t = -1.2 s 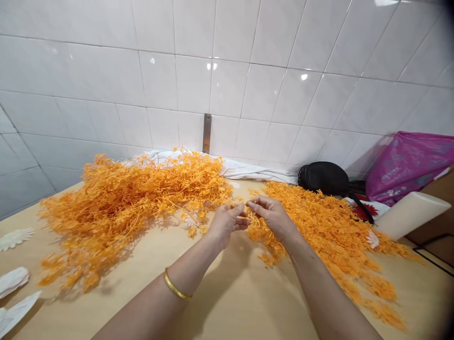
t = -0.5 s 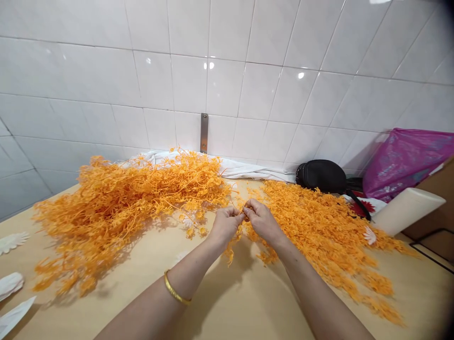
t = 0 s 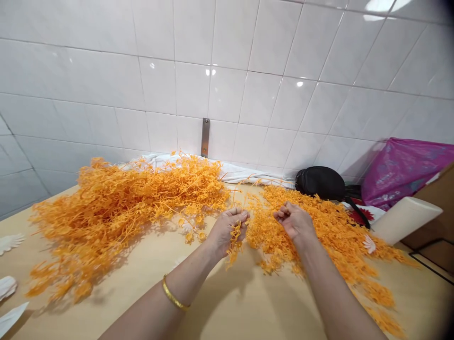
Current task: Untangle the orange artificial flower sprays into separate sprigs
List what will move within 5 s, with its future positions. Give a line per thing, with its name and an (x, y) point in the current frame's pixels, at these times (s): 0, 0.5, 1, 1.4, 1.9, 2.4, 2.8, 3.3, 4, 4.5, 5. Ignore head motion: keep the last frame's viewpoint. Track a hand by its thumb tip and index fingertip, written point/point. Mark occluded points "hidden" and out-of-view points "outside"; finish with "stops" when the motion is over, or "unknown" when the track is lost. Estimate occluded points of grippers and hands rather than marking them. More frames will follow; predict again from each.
orange artificial flower spray: (235, 234) (233, 236) (229, 231) (220, 230) (207, 223) (205, 225) (204, 235) (213, 234) (224, 249) (225, 253) (214, 240)
orange flower sprig: (267, 234) (265, 254) (265, 254) (265, 254) (265, 254) (265, 254) (265, 254) (265, 254) (265, 254) hidden hidden
small orange flower sprig: hidden (241, 221) (249, 225) (258, 218) (251, 218) (248, 220) (246, 219) (246, 219) hidden hidden hidden
left hand: (251, 215)/(243, 219) (242, 212)/(237, 215) (243, 211)/(236, 218) (234, 203)/(234, 208) (220, 196)/(223, 202) (223, 195)/(227, 202) (223, 200)/(218, 205) (224, 205)/(222, 205) (237, 217)/(236, 216) (231, 212)/(232, 216) (218, 203)/(219, 207)
right hand: (278, 196)/(283, 204) (238, 218)/(236, 219) (243, 208)/(246, 222) (284, 190)/(287, 203) (260, 201)/(256, 207) (239, 213)/(239, 206) (240, 211)/(239, 205) (241, 208)/(242, 198) (236, 210)/(233, 216) (232, 221)/(229, 225) (227, 225)/(221, 230)

